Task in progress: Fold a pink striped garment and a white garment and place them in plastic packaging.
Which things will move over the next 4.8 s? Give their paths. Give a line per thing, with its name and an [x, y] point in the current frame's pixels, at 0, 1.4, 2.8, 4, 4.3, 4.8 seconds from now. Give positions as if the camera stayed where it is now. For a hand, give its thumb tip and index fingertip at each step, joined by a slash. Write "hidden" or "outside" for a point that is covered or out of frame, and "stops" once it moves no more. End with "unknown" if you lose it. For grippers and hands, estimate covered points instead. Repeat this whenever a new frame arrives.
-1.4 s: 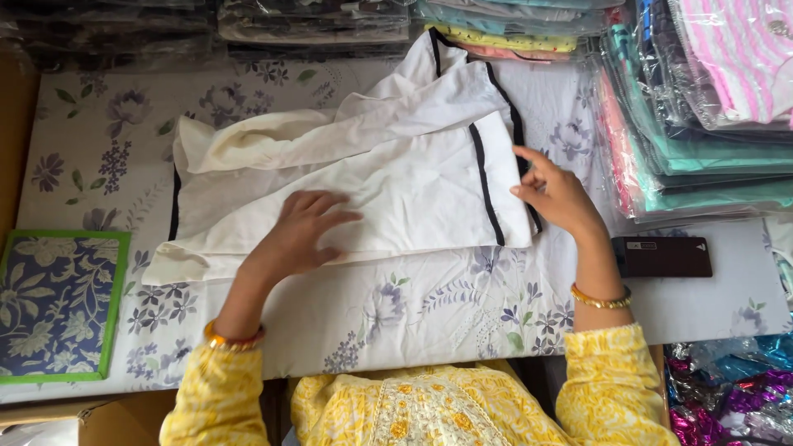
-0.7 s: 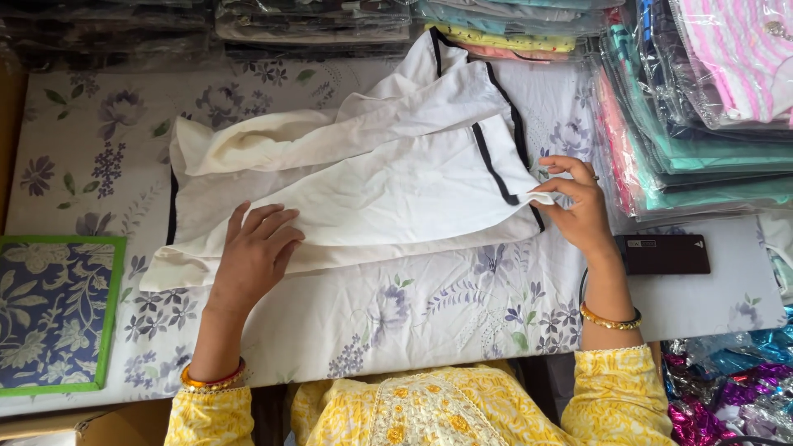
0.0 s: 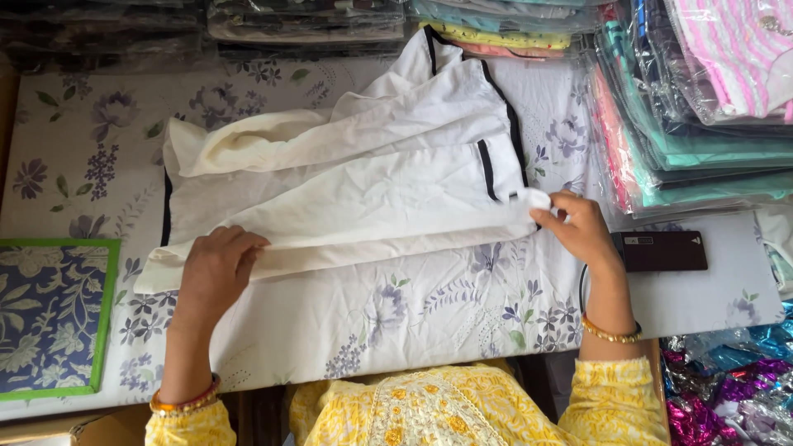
white long-sleeved garment with black trim: [359, 173] [348, 180] [342, 175] [341, 152] [349, 141] [352, 176]
left hand: [258, 252]/[262, 245] [278, 271]/[260, 221] [297, 253]/[291, 198] [241, 80]/[234, 75] [179, 39]/[170, 34] [198, 181]/[188, 162]
right hand: [531, 214]/[532, 206] [465, 235]/[467, 188] [489, 225]/[485, 185] [475, 75]/[478, 62] [491, 72]/[501, 60] [518, 154]/[510, 141]

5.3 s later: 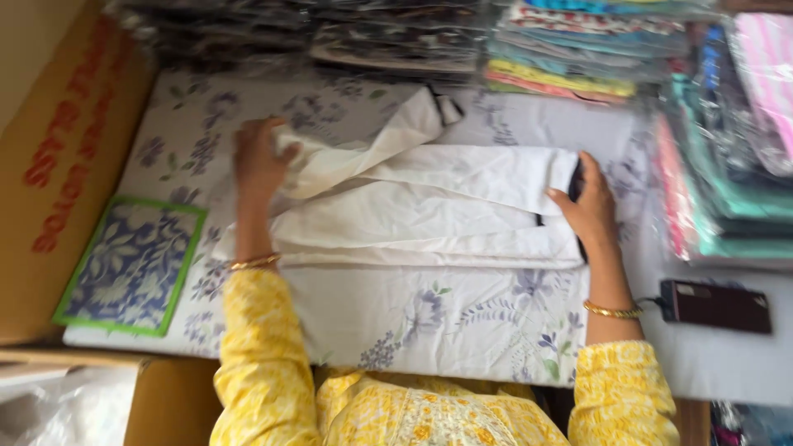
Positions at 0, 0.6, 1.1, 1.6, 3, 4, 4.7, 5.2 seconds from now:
white long-sleeved garment with black trim: [415, 204] [434, 209] [430, 206] [413, 200] [419, 210] [426, 215] stops
left hand: [296, 148]/[282, 125] [292, 143]/[285, 134] [301, 165]/[300, 124] [315, 158]/[295, 117] [281, 158]/[279, 135] [307, 160]/[304, 131] [309, 181]/[317, 168] [311, 184]/[317, 162]
right hand: [549, 192]/[579, 155] [581, 199]/[614, 156] [472, 194]/[457, 163] [461, 109]/[460, 84] [514, 186]/[506, 162] [557, 172]/[572, 135] [393, 292]/[379, 246] [397, 323]/[392, 290]

